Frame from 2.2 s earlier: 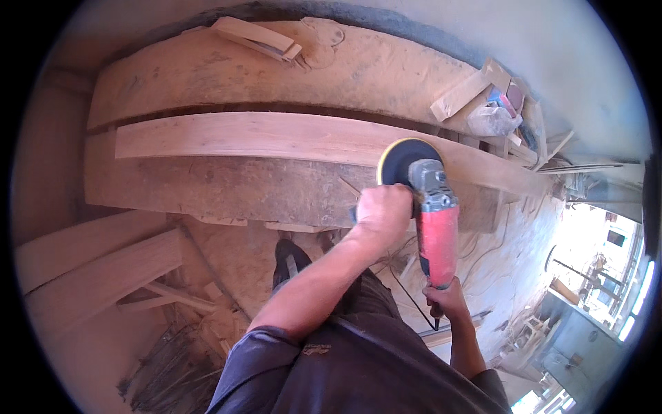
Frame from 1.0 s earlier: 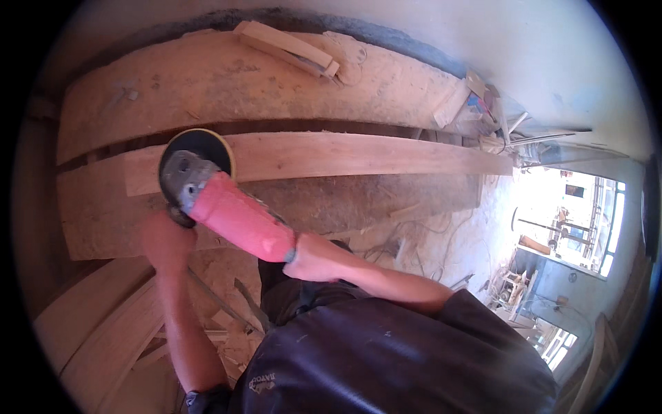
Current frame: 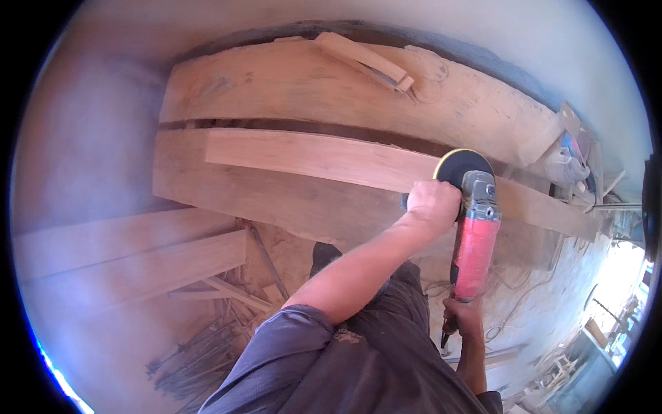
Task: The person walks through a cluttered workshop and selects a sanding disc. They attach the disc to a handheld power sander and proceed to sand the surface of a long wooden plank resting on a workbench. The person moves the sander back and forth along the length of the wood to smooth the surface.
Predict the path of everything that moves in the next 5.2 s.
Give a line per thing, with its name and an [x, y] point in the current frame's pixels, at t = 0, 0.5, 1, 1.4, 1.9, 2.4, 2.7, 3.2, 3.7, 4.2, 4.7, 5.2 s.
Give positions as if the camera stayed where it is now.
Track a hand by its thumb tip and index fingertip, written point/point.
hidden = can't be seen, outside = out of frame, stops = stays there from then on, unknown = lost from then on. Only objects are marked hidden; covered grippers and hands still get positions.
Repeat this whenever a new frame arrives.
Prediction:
red power sander: [477, 223] [354, 158] [257, 164] [258, 154] [273, 192] [270, 194] [321, 184] [504, 248] [508, 257] [390, 277] [313, 301] [283, 294]
long wooden plank: [401, 170] [401, 170] [401, 170] [401, 170] [401, 170] [401, 170] [401, 170] [401, 170] [401, 170] [401, 170] [397, 148] [397, 149]
left hand: [446, 208]/[445, 207] [307, 158]/[308, 155] [219, 174]/[221, 173] [218, 159]/[223, 160] [233, 193]/[232, 188] [235, 183]/[233, 178] [282, 165]/[278, 158] [490, 208]/[486, 200] [492, 229]/[491, 221] [347, 302]/[336, 299] [304, 336]/[298, 333] [276, 325]/[274, 324]
right hand: [447, 302]/[451, 299] [361, 256]/[369, 259] [286, 246]/[299, 249] [285, 241]/[297, 241] [292, 274]/[307, 266] [278, 281]/[288, 282] [316, 275]/[324, 276] [449, 309]/[451, 312] [459, 320]/[463, 314] [456, 324]/[445, 295] [449, 187]/[451, 145] [452, 182]/[445, 143]

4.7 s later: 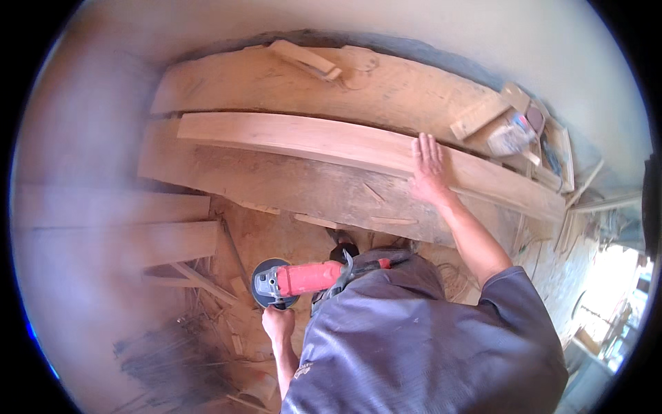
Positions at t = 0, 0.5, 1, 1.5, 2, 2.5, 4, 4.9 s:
red power sander: [296, 279] [269, 274] [285, 271] [301, 292] [283, 302] [285, 280] [357, 279] [326, 273]
long wooden plank: [378, 150] [365, 150] [399, 157] [395, 152] [398, 138] [409, 138] [403, 161] [387, 158]
left hand: [286, 312]/[281, 310] [261, 303]/[258, 303] [270, 303]/[269, 302] [291, 315]/[288, 315] [274, 320]/[272, 321] [276, 291]/[273, 292] [341, 310]/[335, 311] [309, 300]/[307, 298]
right hand: [417, 175]/[417, 138] [418, 170]/[411, 137] [419, 169]/[410, 134] [401, 164]/[401, 124] [404, 125]/[421, 127] [431, 144]/[445, 126] [460, 171]/[461, 159] [383, 153]/[389, 138]

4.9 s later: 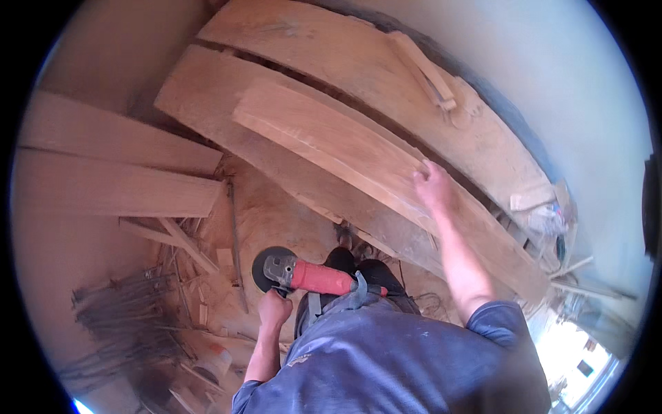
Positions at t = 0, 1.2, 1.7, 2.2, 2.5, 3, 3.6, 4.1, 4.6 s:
red power sander: [307, 276] [311, 170] [317, 166] [459, 268] [448, 249] [306, 162] [281, 156] [321, 192] [364, 233]
left hand: [283, 301]/[280, 298] [271, 162]/[271, 160] [286, 157]/[283, 150] [442, 245]/[440, 243] [424, 233]/[423, 231] [268, 159]/[268, 155] [240, 149]/[243, 151] [284, 180]/[280, 174] [328, 206]/[328, 201]
right hand: [413, 178]/[424, 165] [323, 239]/[333, 239] [322, 236]/[330, 231] [419, 318]/[423, 320] [414, 309]/[417, 311] [314, 239]/[324, 244] [284, 233]/[293, 237] [315, 268]/[326, 259] [329, 303]/[336, 300]

